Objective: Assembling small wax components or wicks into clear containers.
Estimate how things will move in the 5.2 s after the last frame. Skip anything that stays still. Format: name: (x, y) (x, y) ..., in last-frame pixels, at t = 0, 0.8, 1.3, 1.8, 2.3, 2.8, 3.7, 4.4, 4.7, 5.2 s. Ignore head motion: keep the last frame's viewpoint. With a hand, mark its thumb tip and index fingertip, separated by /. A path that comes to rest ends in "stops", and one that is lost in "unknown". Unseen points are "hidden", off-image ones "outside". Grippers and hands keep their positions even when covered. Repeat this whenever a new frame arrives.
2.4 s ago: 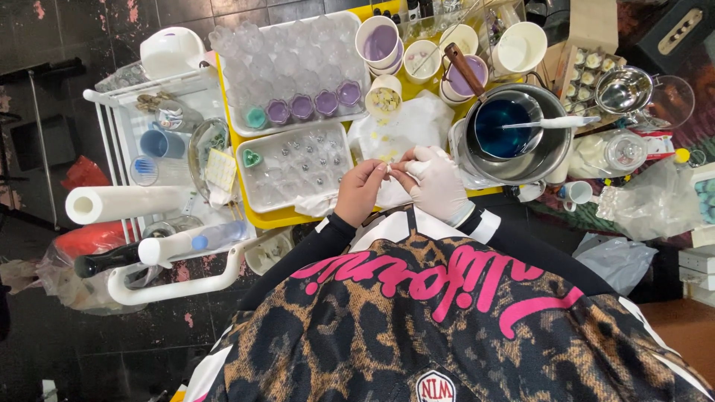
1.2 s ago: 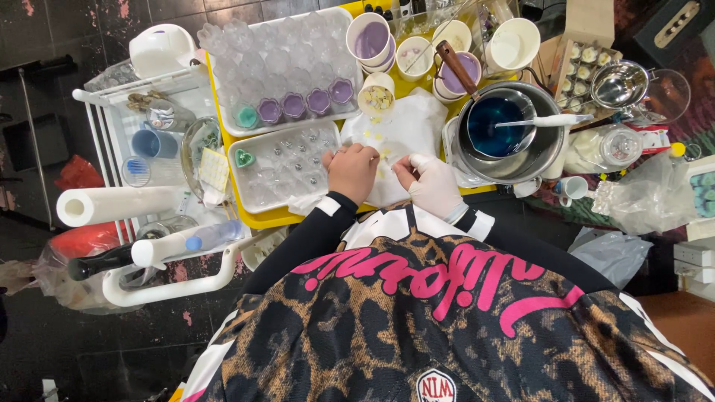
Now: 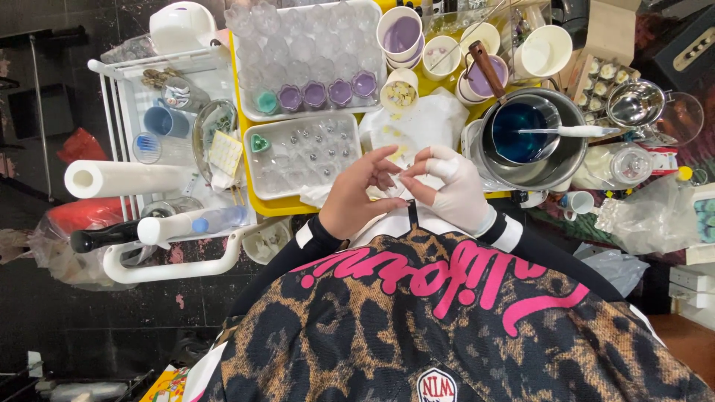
small clear plastic container: (385, 188) (393, 193) (394, 196) (395, 197) (390, 187) (384, 189) (383, 191) (367, 185) stops
tiny pale dried flower piece: (398, 176) (398, 193) (397, 196) hidden hidden hidden hidden hidden hidden hidden
left hand: (402, 205)/(395, 149) (407, 219)/(389, 152) (406, 220)/(386, 154) (409, 222)/(391, 156) (406, 207)/(379, 149) (400, 214)/(386, 142) (391, 211)/(371, 143) (361, 203)/(348, 148) (362, 203)/(347, 149) (370, 205)/(354, 146)
right hand: (406, 184)/(409, 174) (412, 205)/(408, 196) (409, 209)/(404, 198) (413, 203)/(412, 200) (409, 194)/(414, 188) (409, 196)/(401, 192) (399, 194)/(401, 190) (416, 143)/(422, 141) (419, 140)/(420, 137) (413, 169)/(421, 160)

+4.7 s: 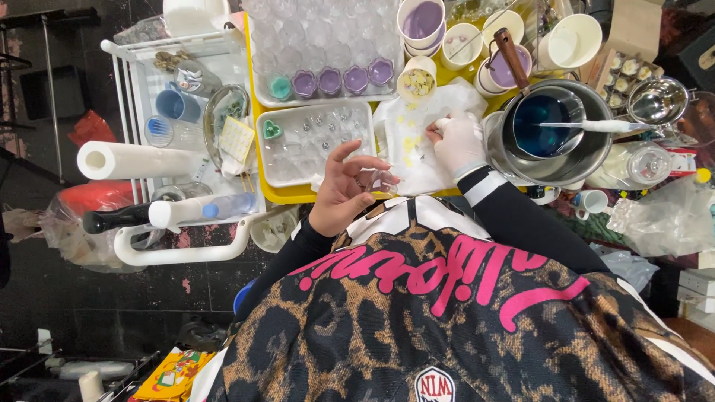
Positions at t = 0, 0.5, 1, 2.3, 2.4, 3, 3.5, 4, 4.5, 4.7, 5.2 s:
small clear plastic container: (378, 180) (382, 180) (389, 180) hidden hidden (388, 179) (393, 180) (398, 182) (386, 181) (384, 178) (387, 175)
tiny dried flower sprig: hidden (420, 159) (426, 157) (423, 169) (422, 169) (417, 176) (416, 178) (412, 179) (392, 181) hidden hidden
left hand: (372, 198)/(358, 142) (379, 200)/(365, 139) (386, 198)/(372, 137) (415, 175)/(419, 169) (415, 175)/(420, 168) (413, 185)/(420, 171) (414, 184)/(417, 172) (391, 177)/(409, 156) (331, 176)/(382, 153) stops
right hand: (429, 135)/(431, 132) (423, 164)/(431, 155) (429, 162)/(433, 157) (427, 176)/(434, 162) (427, 178)/(431, 166) (426, 191)/(427, 179) (420, 189)/(429, 179) (419, 186)/(427, 177) (402, 190)/(406, 186) stops

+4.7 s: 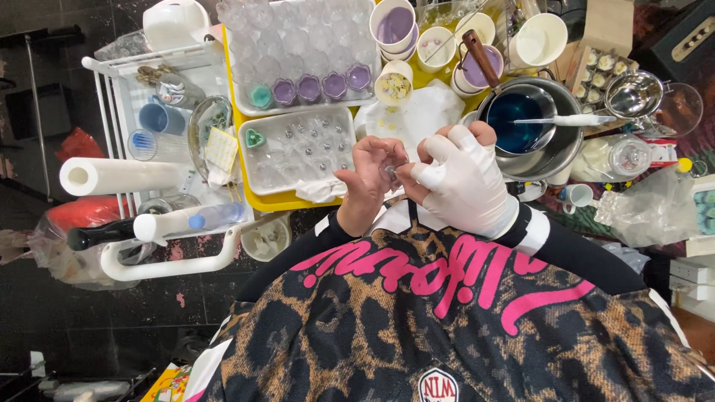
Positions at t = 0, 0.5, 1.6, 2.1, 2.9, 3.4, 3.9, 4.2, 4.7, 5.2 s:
small clear plastic container: (389, 173) (391, 170) (388, 169) (381, 168) (346, 176) (348, 173) (351, 174) (345, 167) (269, 140) (273, 138)
left hand: (332, 173)/(383, 147) (335, 173)/(386, 145) (340, 178)/(388, 148) (335, 175)/(382, 148) (351, 188)/(350, 152) (363, 178)/(353, 152) (368, 183)/(359, 157) (368, 181)/(347, 151) (291, 147)/(273, 131) (291, 146)/(274, 133)
right hand: (404, 179)/(414, 176) (407, 181)/(409, 174) (400, 180)/(397, 172) (390, 181)/(389, 173) (399, 175)/(399, 155) (375, 190)/(356, 171) (369, 185)/(351, 168) (382, 180)/(377, 143) (395, 186)/(393, 160) (401, 187)/(399, 164)

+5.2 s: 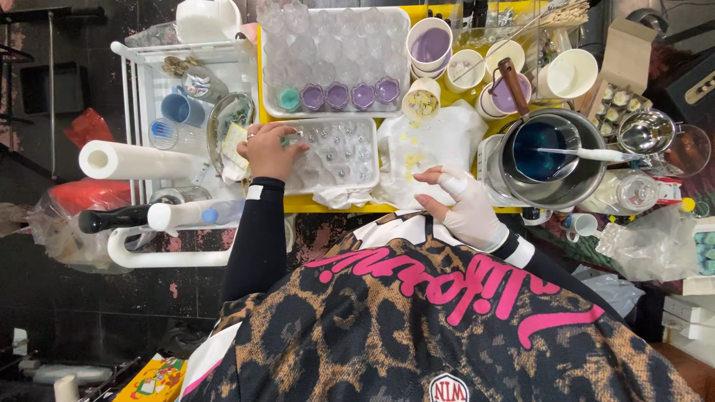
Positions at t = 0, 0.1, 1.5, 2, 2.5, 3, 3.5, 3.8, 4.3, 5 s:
left hand: (308, 148)/(293, 134) (307, 146)/(292, 136) (281, 125)/(288, 129) (322, 150)/(311, 132) (315, 149)/(304, 143) (329, 168)/(313, 154) (334, 165)/(324, 156) (331, 161)/(328, 156) (328, 157)/(325, 154) (332, 153)/(328, 151)
right hand: (418, 201)/(418, 179) (418, 201)/(418, 179) (418, 204)/(417, 185) (416, 204)/(413, 186) (416, 204)/(414, 187) (431, 178)/(432, 168) (435, 135)/(436, 121) (436, 114)/(437, 95) (441, 113)/(441, 100) (437, 115)/(443, 108)

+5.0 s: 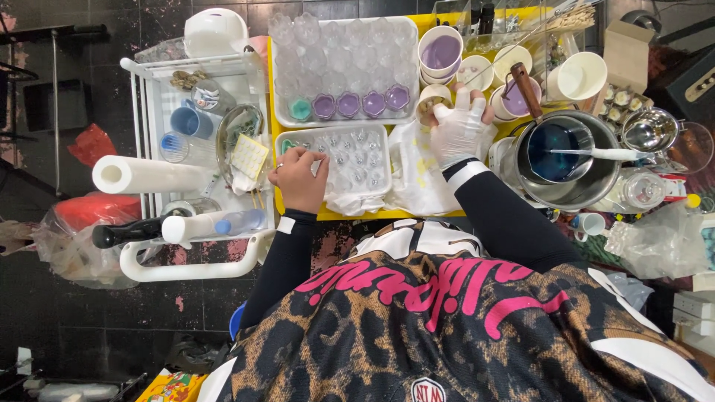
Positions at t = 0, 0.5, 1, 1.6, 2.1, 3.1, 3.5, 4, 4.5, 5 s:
small clear plastic container: (316, 168) (318, 164) (333, 166) hidden hidden hidden hidden (389, 189) (389, 201) (389, 214)
tiny yellow dried flower: hidden hidden (428, 113) (419, 117) (406, 191) (416, 205) (431, 201) (427, 204) (416, 198) hidden
left hand: (327, 161)/(322, 159) (328, 154)/(325, 154) (345, 154)/(342, 153) (352, 165)/(366, 150) (397, 182)/(395, 190) (406, 195)/(407, 204) (394, 181)/(387, 180) (408, 182)/(408, 178) (402, 208)/(417, 197) (413, 228)/(398, 179)
right hand: (430, 122)/(435, 115) (425, 108)/(438, 109) (427, 115)/(437, 112) (421, 119)/(425, 119) (412, 186)/(426, 181) (417, 215)/(432, 208) (429, 207)/(444, 201) (426, 210)/(435, 203) (415, 203)/(430, 188) (424, 206)/(437, 198)

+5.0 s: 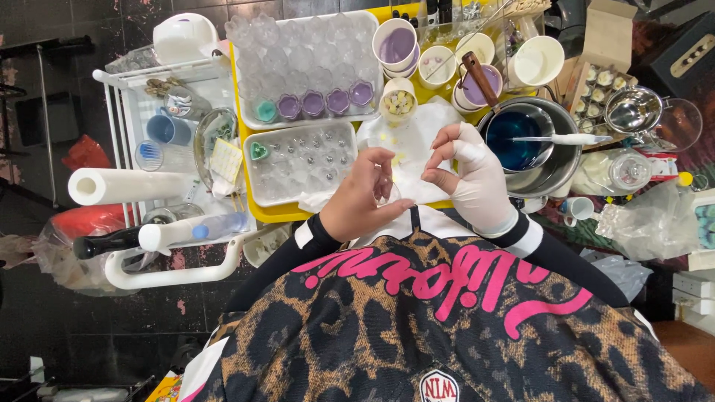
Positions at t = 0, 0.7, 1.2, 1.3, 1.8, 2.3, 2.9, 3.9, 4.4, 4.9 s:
small clear plastic container: (384, 192) (392, 190) (389, 191) (389, 191) (390, 191) (388, 192) (387, 188) (394, 186) (394, 186) (350, 156)
left hand: (409, 205)/(391, 156) (420, 210)/(398, 163) (417, 209)/(390, 162) (416, 208)/(392, 163) (418, 209)/(395, 165) (415, 208)/(387, 162) (414, 196)/(379, 165) (417, 197)/(394, 163) (417, 196)/(391, 163) (382, 175)/(351, 141)
right hand: (419, 180)/(431, 170) (420, 198)/(419, 189) (414, 191)/(411, 182) (410, 192)/(410, 185) (414, 192)/(409, 183) (414, 200)/(408, 186) (403, 215)/(404, 185) (410, 194)/(408, 180) (411, 190)/(413, 182) (417, 160)/(425, 155)

